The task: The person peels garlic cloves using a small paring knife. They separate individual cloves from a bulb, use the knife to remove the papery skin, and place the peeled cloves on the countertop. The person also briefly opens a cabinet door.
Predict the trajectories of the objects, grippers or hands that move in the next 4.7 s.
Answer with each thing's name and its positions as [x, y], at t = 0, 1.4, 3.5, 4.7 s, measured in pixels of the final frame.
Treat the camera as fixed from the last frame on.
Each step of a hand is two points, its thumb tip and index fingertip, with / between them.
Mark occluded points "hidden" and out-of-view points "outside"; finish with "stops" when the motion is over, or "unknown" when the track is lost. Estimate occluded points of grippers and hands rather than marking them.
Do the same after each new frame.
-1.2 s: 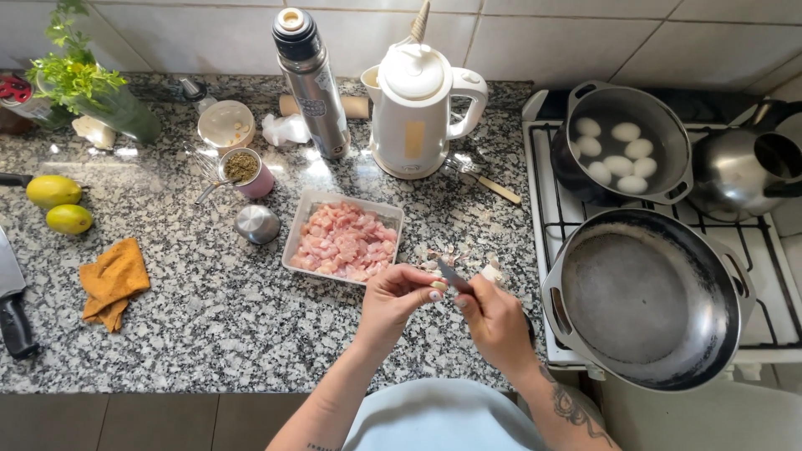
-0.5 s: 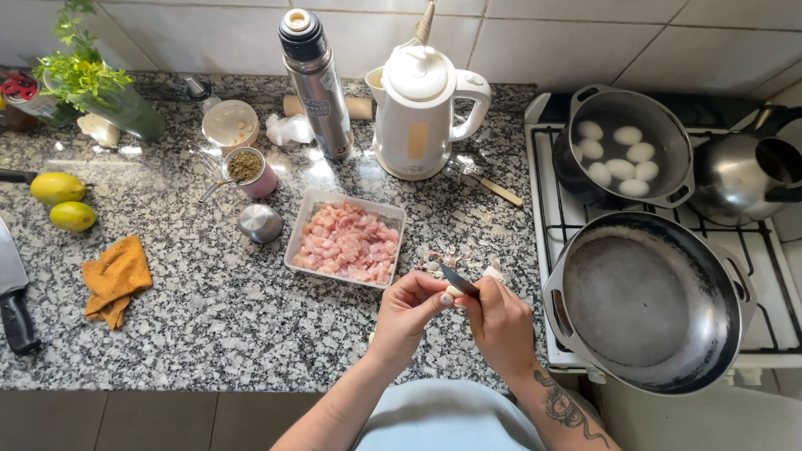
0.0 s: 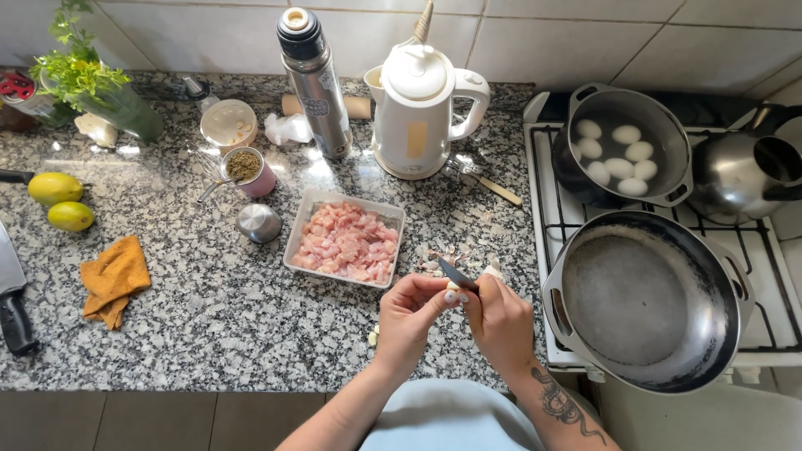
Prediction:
garlic clove: [452, 287] [442, 293] [312, 358] hidden
left hand: [455, 296]/[448, 287] [449, 303]/[442, 287] [200, 395]/[214, 393] outside
right hand: [467, 292]/[479, 301] [467, 296]/[469, 316] unknown

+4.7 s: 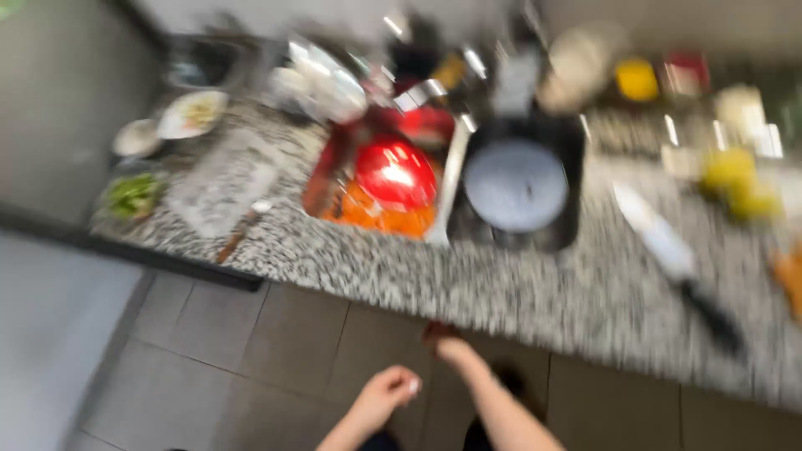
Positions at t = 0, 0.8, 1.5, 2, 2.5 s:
left hand: [414, 391]/[414, 394] [445, 386]/[447, 377] [479, 305]/[469, 299] [550, 316]/[541, 316] [495, 363]/[502, 346]
right hand: [413, 344]/[423, 343] outside outside outside outside

